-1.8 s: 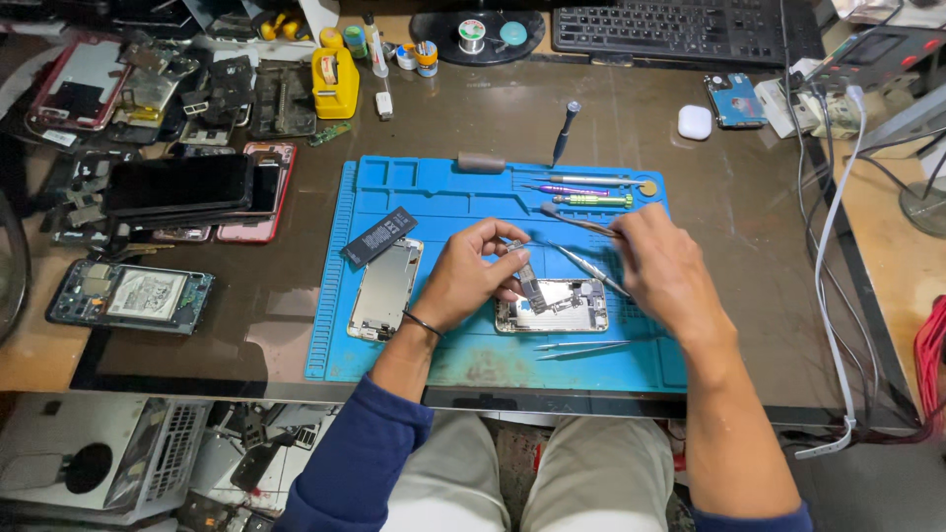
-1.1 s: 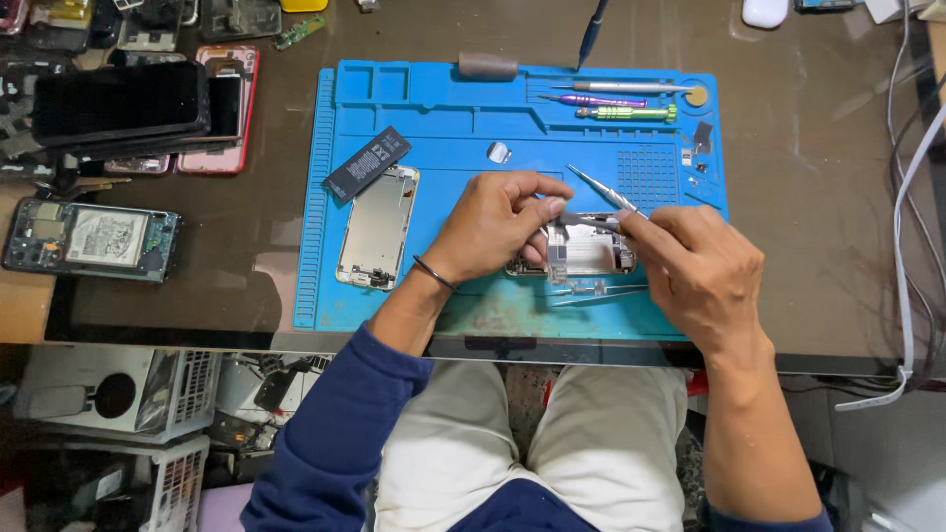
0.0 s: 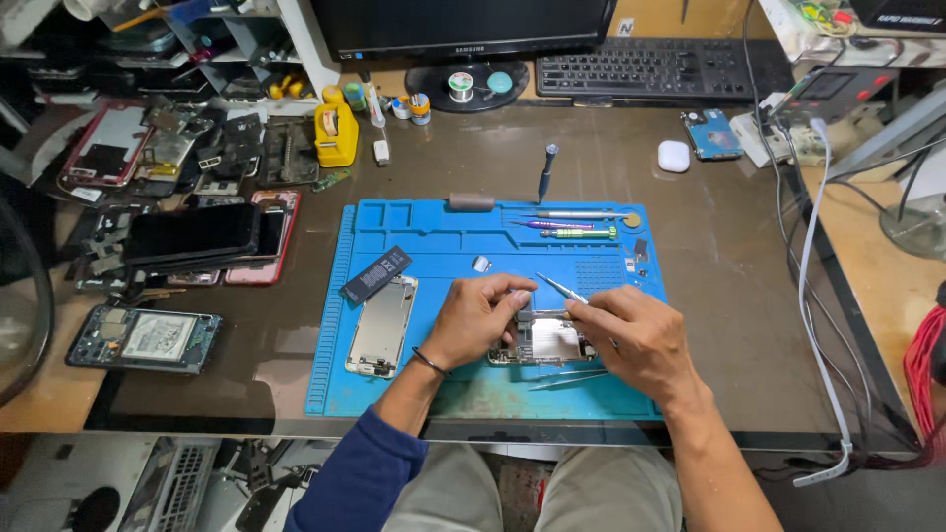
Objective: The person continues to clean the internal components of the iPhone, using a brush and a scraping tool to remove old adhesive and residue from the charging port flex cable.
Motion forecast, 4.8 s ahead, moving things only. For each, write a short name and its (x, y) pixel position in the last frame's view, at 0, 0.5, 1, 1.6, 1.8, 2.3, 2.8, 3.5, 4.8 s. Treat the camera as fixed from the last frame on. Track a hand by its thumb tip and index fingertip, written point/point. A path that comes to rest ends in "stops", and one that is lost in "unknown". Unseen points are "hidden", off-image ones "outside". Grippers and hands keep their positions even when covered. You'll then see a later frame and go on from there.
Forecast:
small black cleaning brush: (559, 315) (554, 317) (549, 335) (550, 334) (558, 329) (593, 307) (562, 312) (576, 356) (512, 272)
phone logic board: (523, 328) (520, 325) (515, 316) (518, 310) (520, 309) (523, 298) (546, 348) (532, 354) (418, 323)
silver iPhone rear housing: (544, 338) (544, 338) (544, 338) (544, 338) (544, 338) (544, 338) (544, 338) (544, 338) (490, 281)
left hand: (522, 295)/(538, 285) (520, 291)/(535, 282) (514, 280)/(526, 271) (515, 277)/(524, 268) (512, 273)/(523, 265) (499, 271)/(504, 264) (550, 363)/(552, 337) (526, 358)/(533, 342) (430, 326)/(414, 308)
right hand: (580, 319)/(568, 312) (575, 323)/(569, 320) (568, 333)/(562, 329) (566, 331)/(564, 327) (577, 329)/(574, 324) (610, 315)/(600, 303) (562, 336)/(572, 320) (603, 358)/(589, 346) (501, 313)/(517, 268)

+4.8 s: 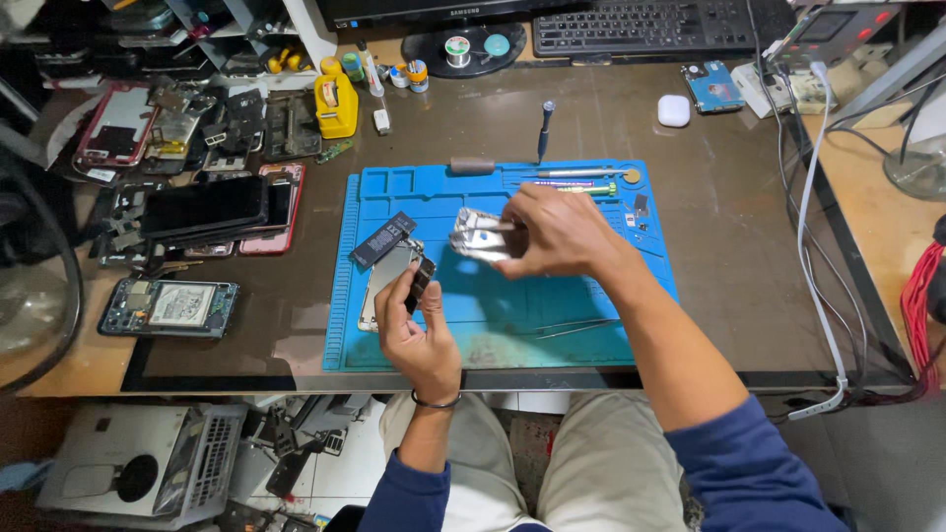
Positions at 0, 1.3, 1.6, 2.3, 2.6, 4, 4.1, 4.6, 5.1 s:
small black cleaning brush: (510, 229) (573, 178) (574, 258) (573, 181) (590, 288) (578, 313) (579, 320) (582, 297) (584, 289)
phone logic board: (420, 281) (521, 293) (525, 295) (530, 309) stops
silver iPhone rear housing: (488, 236) (479, 205) stops
thin metal tweezers: (576, 325) (551, 175) (567, 171) stops
thick silver pointed tweezers: (571, 249) (571, 249) (571, 249) (563, 183) (570, 179) stops
left hand: (431, 282)/(414, 266) (519, 307)/(515, 284) (524, 311)/(519, 290) (529, 322)/(527, 304) (524, 320)/(521, 293) (524, 313)/(523, 303) stops
right hand: (502, 270)/(515, 225) (576, 188)/(581, 181) (595, 266)/(604, 261) (582, 205)/(583, 180) (618, 310)/(605, 290) (614, 325)/(592, 316) (617, 327)/(595, 319) (613, 311)/(596, 304) (613, 303)/(597, 295)

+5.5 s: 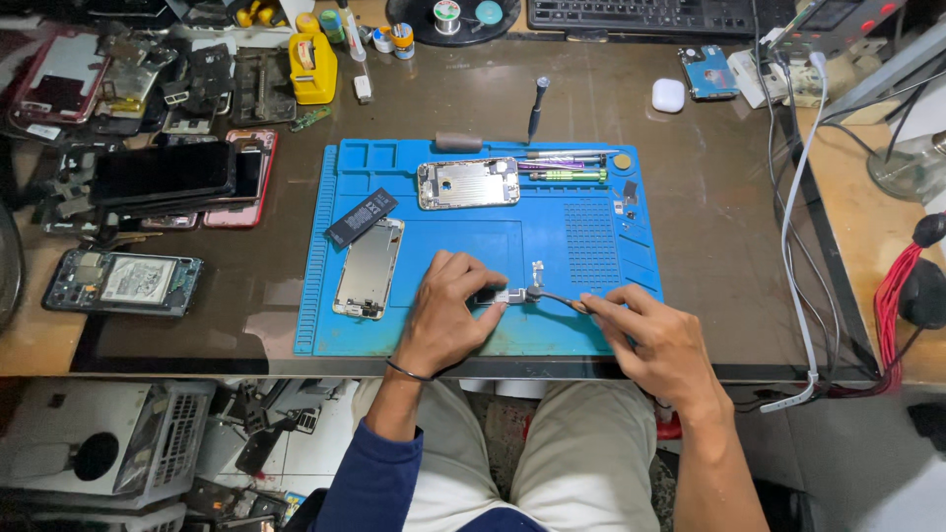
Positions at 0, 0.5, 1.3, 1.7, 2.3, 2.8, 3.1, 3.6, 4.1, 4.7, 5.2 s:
small black cleaning brush: (569, 303) (575, 297) (555, 308) (544, 309) (553, 307) (544, 309) (545, 304) (547, 307) (589, 281) (599, 273) (600, 275)
phone logic board: (514, 296) (513, 297) (533, 304) (530, 304) (529, 304) (529, 302) (529, 303) (528, 304) (525, 302) (540, 293) (521, 272)
left hand: (502, 307)/(506, 285) (499, 305)/(505, 285) (497, 307)/(498, 292) (497, 305)/(499, 292) (496, 306)/(498, 295) (497, 307)/(499, 295) (496, 304)/(498, 294) (497, 304)/(499, 294) (497, 310)/(497, 292) (526, 309)/(526, 292) (531, 279)/(512, 285)
right hand: (604, 314)/(583, 306) (611, 307)/(589, 297) (597, 315)/(577, 314) (589, 317)/(568, 318) (587, 314)/(568, 313) (579, 321)/(559, 319) (581, 317)/(558, 313) (584, 314)/(563, 315) (618, 300)/(600, 283) (620, 297)/(612, 277) (622, 299)/(613, 279)

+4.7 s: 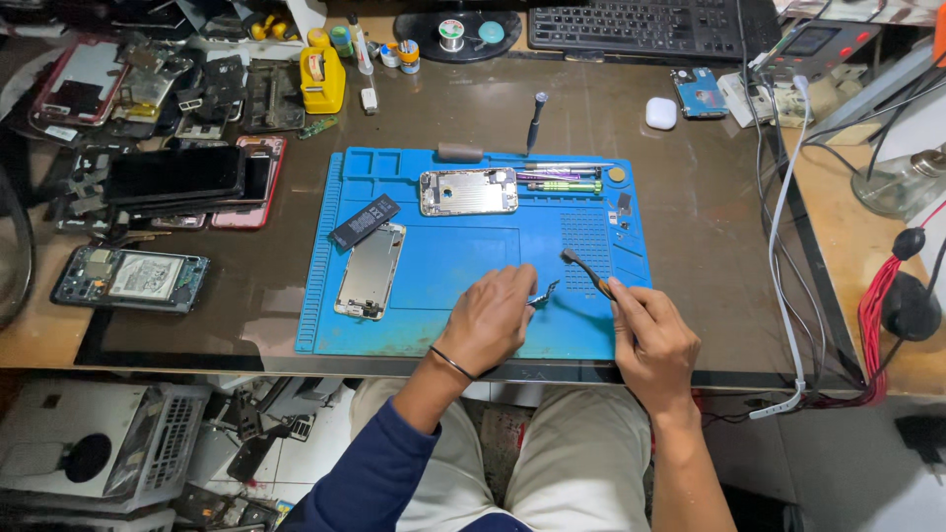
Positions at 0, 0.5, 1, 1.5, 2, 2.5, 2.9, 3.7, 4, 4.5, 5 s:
small black cleaning brush: (597, 279) (598, 282) (597, 280) (598, 278) (578, 293) (566, 306) (567, 306) (546, 301) (541, 303) (557, 305) (541, 309)
phone logic board: (540, 299) (522, 277) (512, 292) (498, 298) (503, 295) stops
left hand: (526, 314)/(527, 297) (532, 284)/(513, 290) (503, 279)/(533, 299) (489, 294)/(488, 286) (506, 307)/(495, 292) (507, 303)/(504, 293) (505, 303)/(505, 296) (492, 308)/(489, 298) stops
right hand: (617, 303)/(609, 283) (619, 305)/(610, 285) (617, 304)/(610, 283) (619, 303)/(614, 281) (607, 314)/(589, 296) (601, 328)/(573, 309) (601, 318)/(580, 316) (578, 316)/(556, 313) (573, 317)/(551, 314) (591, 320)/(567, 313) (575, 323)/(553, 321)

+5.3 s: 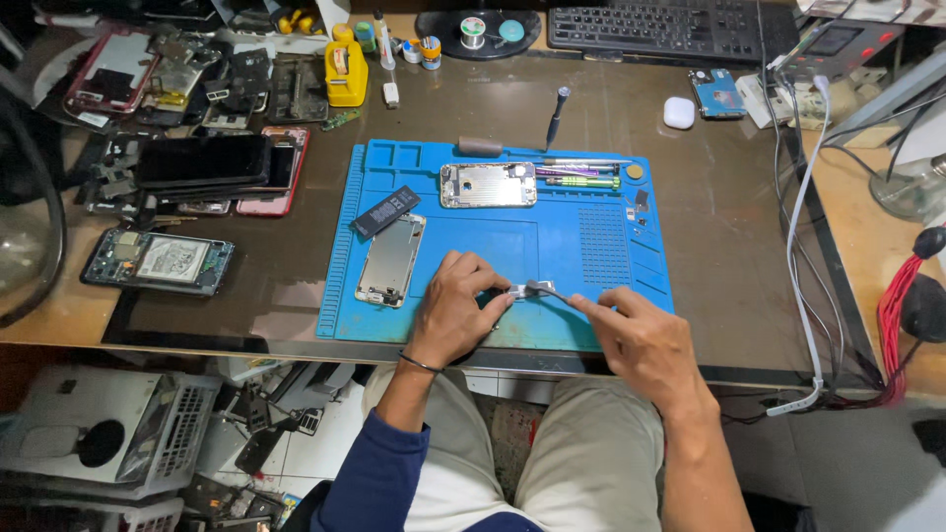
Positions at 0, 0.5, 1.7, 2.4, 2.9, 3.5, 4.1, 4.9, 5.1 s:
small black cleaning brush: (566, 299) (586, 260) (581, 271) (557, 295) (564, 292) (564, 292) (556, 295) (566, 292) (577, 284)
left hand: (507, 300)/(507, 288) (490, 429)/(483, 435) (466, 425)/(463, 434) (509, 295)/(511, 286) (506, 294)/(510, 287) (509, 298)/(512, 286) stops
right hand: (597, 314)/(576, 309) (609, 285)/(598, 262) (604, 290)/(596, 268) (587, 301)/(574, 298) (589, 299)/(580, 299) (590, 300)/(579, 298) (581, 299)/(570, 299) (591, 298)/(580, 297) (603, 291)/(588, 281)

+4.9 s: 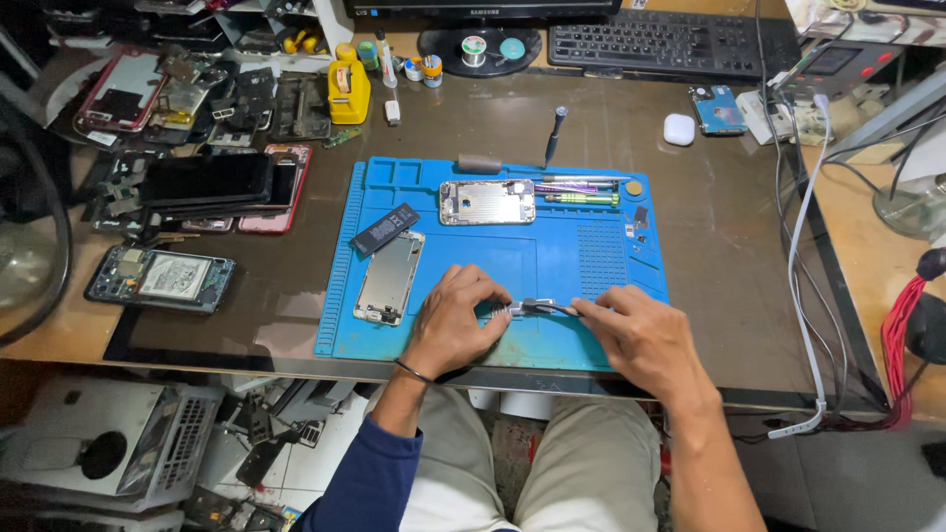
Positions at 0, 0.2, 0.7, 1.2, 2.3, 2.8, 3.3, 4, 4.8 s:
small black cleaning brush: (563, 309) (574, 301) (558, 310) (552, 310) (588, 311) (594, 295) (572, 271) (560, 267) (556, 267)
phone logic board: (519, 307) (521, 308) (522, 303) (519, 303) (523, 303) (526, 304) (535, 274) (538, 288) (535, 283)
left hand: (505, 315)/(507, 304) (508, 317)/(507, 304) (508, 312)/(509, 297) (508, 312)/(509, 297) (516, 310)/(517, 297) (513, 312)/(518, 298) (522, 278)/(530, 263) (537, 301)/(533, 278) (524, 291)/(525, 251)
right hand: (589, 315)/(577, 314) (601, 308)/(586, 297) (590, 315)/(578, 311) (578, 314)/(572, 317) (610, 319)/(600, 305) (618, 301)/(607, 300) (567, 288)/(560, 260) (568, 282)/(567, 290) (554, 289)/(559, 274)

